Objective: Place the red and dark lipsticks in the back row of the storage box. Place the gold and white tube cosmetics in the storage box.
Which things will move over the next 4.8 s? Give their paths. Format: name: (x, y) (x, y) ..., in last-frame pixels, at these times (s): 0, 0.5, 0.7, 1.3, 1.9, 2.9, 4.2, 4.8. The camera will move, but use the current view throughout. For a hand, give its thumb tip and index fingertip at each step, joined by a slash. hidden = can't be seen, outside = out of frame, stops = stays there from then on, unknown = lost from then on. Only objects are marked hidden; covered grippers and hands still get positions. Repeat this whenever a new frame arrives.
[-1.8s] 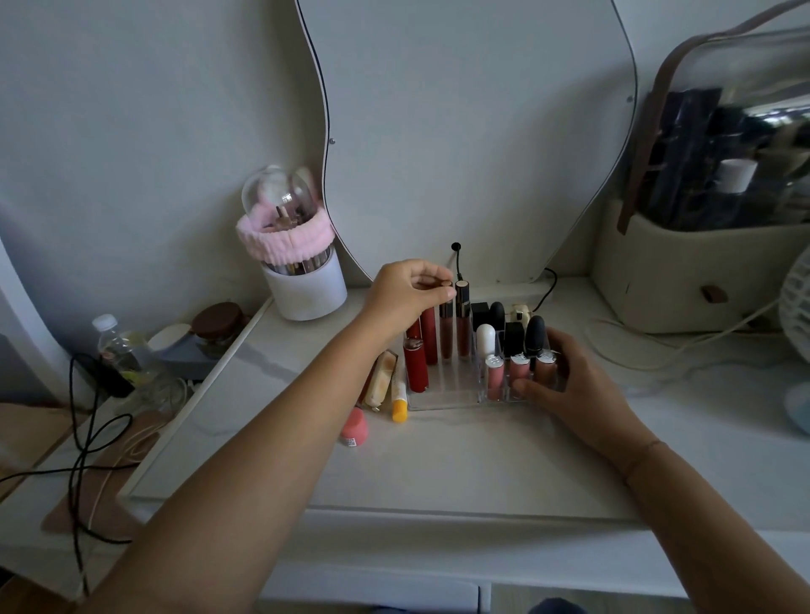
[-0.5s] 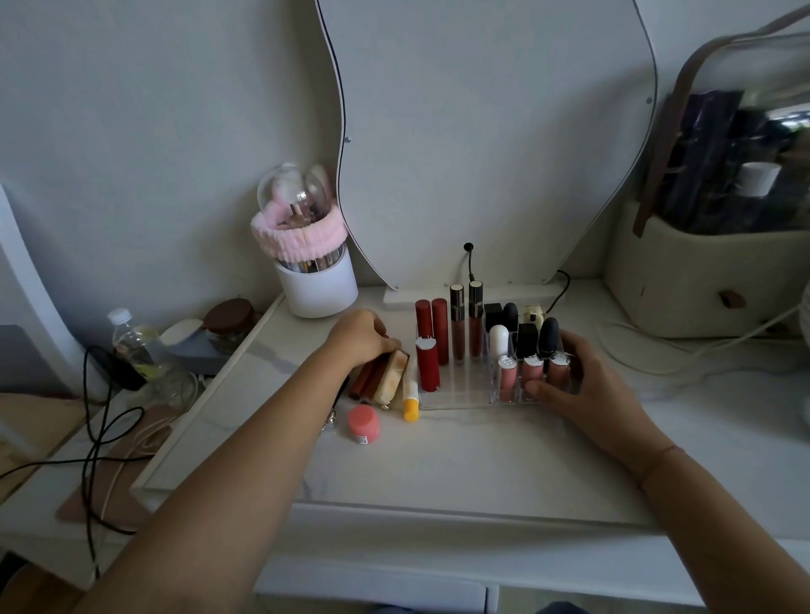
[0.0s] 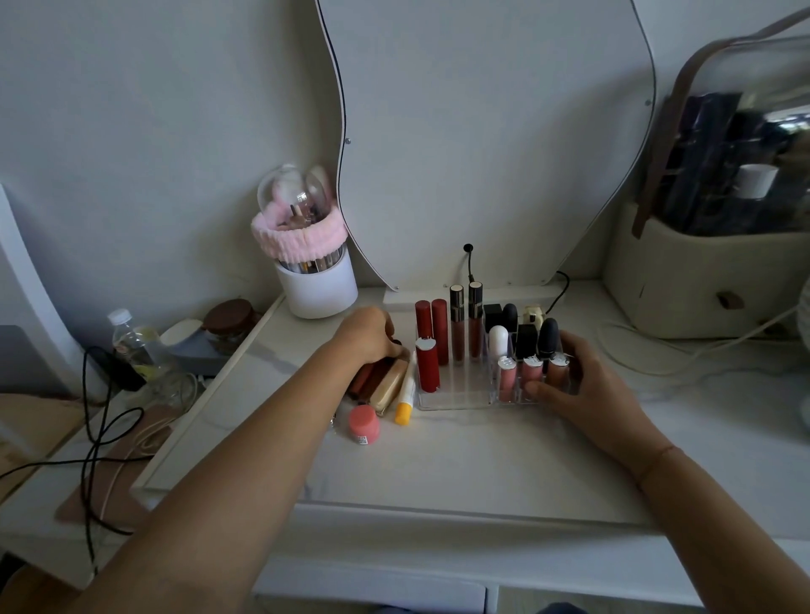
rose lip gloss with black cap: (376, 377) (370, 375) (366, 373) (406, 260) (478, 337) (476, 332) stops
bright red lip gloss tube: (359, 381) (359, 381) (359, 381) (359, 381) hidden hidden (381, 305) (456, 328)
left hand: (409, 350)/(391, 332) (389, 339)/(379, 339) (386, 335)/(382, 327) (403, 218)/(398, 195) (498, 311)/(495, 293) (492, 292)/(480, 273) (372, 259)/(371, 252) (471, 300)/(462, 289)

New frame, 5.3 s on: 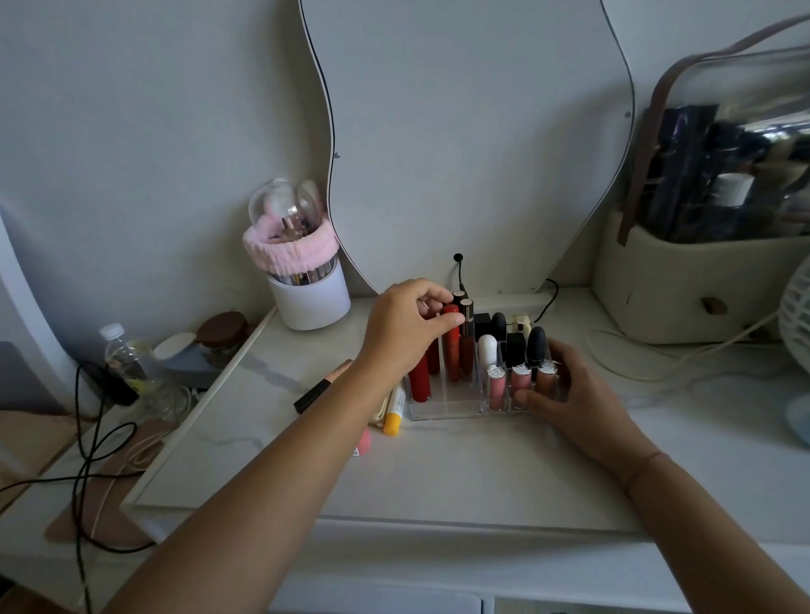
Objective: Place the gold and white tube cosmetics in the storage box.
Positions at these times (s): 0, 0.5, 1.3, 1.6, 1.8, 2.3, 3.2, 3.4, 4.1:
slim black and gold lipstick: (321, 386) (321, 386) (395, 299) (410, 328) (413, 340) stops
gold rectangular lipstick: (381, 410) (381, 410) (381, 410) (381, 410) (381, 410) (381, 410) (381, 410) (379, 398) (357, 382)
left hand: (461, 314)/(452, 297) (346, 336)/(339, 335) (383, 273)/(379, 262) (410, 310)/(407, 296) (412, 325)/(413, 312) (412, 323)/(416, 310) (397, 394)/(398, 364) (388, 380)/(386, 362) (352, 393)/(353, 379)

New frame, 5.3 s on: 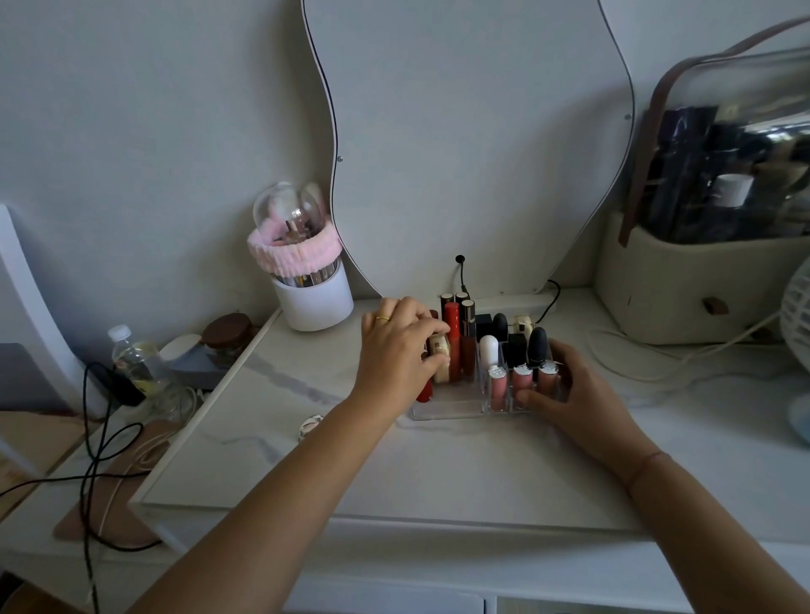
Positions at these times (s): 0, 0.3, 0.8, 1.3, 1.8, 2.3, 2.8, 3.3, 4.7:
white tube with yellow cap: (385, 406) (385, 406) (385, 406) (384, 400) (353, 317) (456, 331) (468, 347) (466, 354) (483, 450)
left hand: (443, 358)/(443, 331) (442, 350)/(438, 323) (448, 353)/(432, 320) (399, 403)/(387, 384) (362, 331)/(357, 341) (471, 320)/(455, 310) (464, 328)/(463, 321) (460, 326)/(462, 324) (491, 464)/(490, 424)

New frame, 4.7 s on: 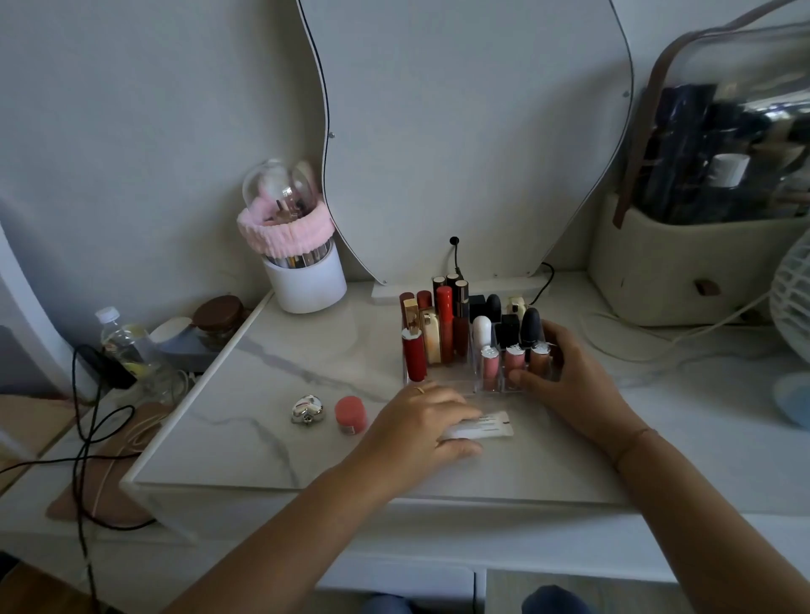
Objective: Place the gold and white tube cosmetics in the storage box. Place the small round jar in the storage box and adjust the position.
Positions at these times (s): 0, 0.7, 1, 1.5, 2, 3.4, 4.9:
white tube with yellow cap: (475, 428) (435, 311) (432, 328) (433, 342) stops
ornate shiny silver cosmetic case: (306, 410) (306, 410) (306, 410) (306, 410) (306, 410) (318, 344) (433, 366)
left hand: (483, 442)/(482, 403) (444, 309)/(433, 306) (438, 322)/(426, 306) (445, 326)/(432, 304) (435, 324)/(422, 301) (332, 353)/(321, 324) (441, 377)/(438, 349)

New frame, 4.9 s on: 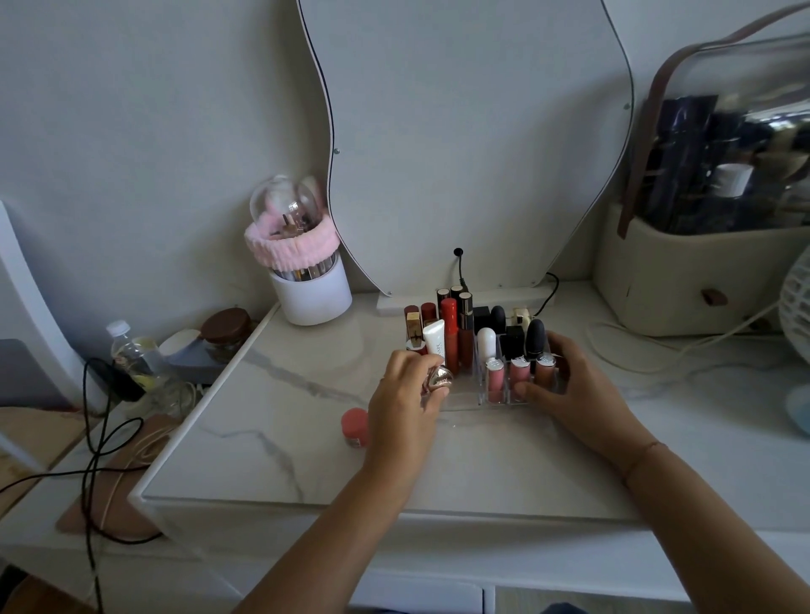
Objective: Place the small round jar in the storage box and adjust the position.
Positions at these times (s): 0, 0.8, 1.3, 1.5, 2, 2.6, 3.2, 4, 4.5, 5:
ornate shiny silver cosmetic case: (438, 379) (454, 387) (454, 387) (454, 387) hidden hidden hidden hidden hidden hidden
small round pink jar: (356, 427) (358, 424) (359, 422) (375, 420) (502, 410) (520, 408) (522, 407) (522, 407) (509, 379) (463, 361)
left hand: (446, 389)/(443, 361) (394, 396)/(387, 375) (376, 437)/(364, 402) (395, 438)/(383, 406) (495, 431)/(477, 379) (468, 391)/(467, 377) (464, 390)/(459, 375) (460, 398)/(461, 378) (461, 403)/(470, 372) (446, 423)/(455, 389)
right hand: (514, 389)/(532, 332) (516, 388)/(536, 331) (525, 382)/(555, 326) (534, 390)/(565, 343) (482, 415)/(487, 394) (501, 413)/(503, 391) (503, 413)/(504, 391) (503, 410)/(506, 388) (496, 384)/(503, 364) (459, 368)/(455, 341)

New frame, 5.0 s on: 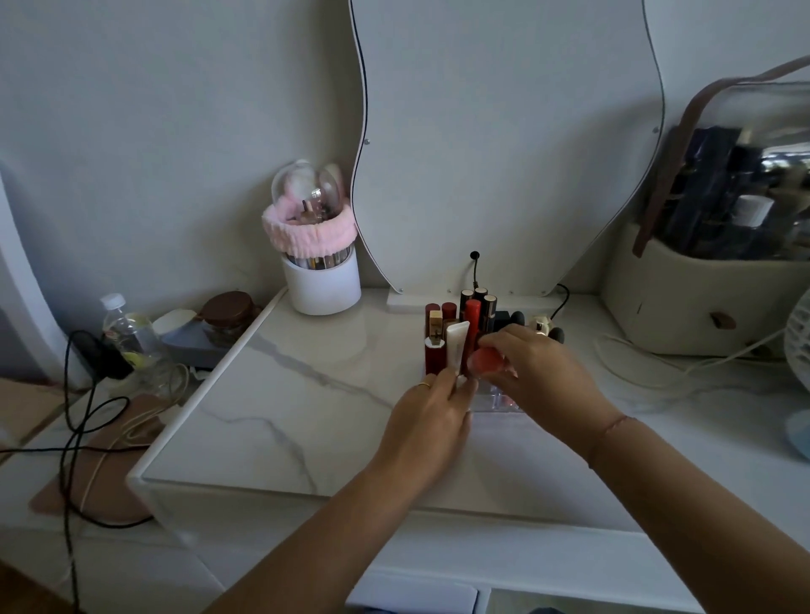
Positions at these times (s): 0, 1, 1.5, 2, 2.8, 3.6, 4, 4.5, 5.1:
left hand: (461, 424)/(472, 390) (448, 405)/(448, 393) (458, 396)/(443, 395) (455, 404)/(450, 380) (457, 399)/(451, 381) (454, 408)/(448, 393) (453, 406)/(447, 394) (456, 393)/(448, 391) (453, 402)/(449, 385)
right hand: (480, 369)/(476, 342) (481, 363)/(478, 361) (482, 383)/(478, 380) (464, 402)/(468, 412) (471, 367)/(456, 366) (458, 384)/(452, 395) (462, 377)/(454, 381) (468, 404)/(465, 412) (470, 400)/(456, 391)

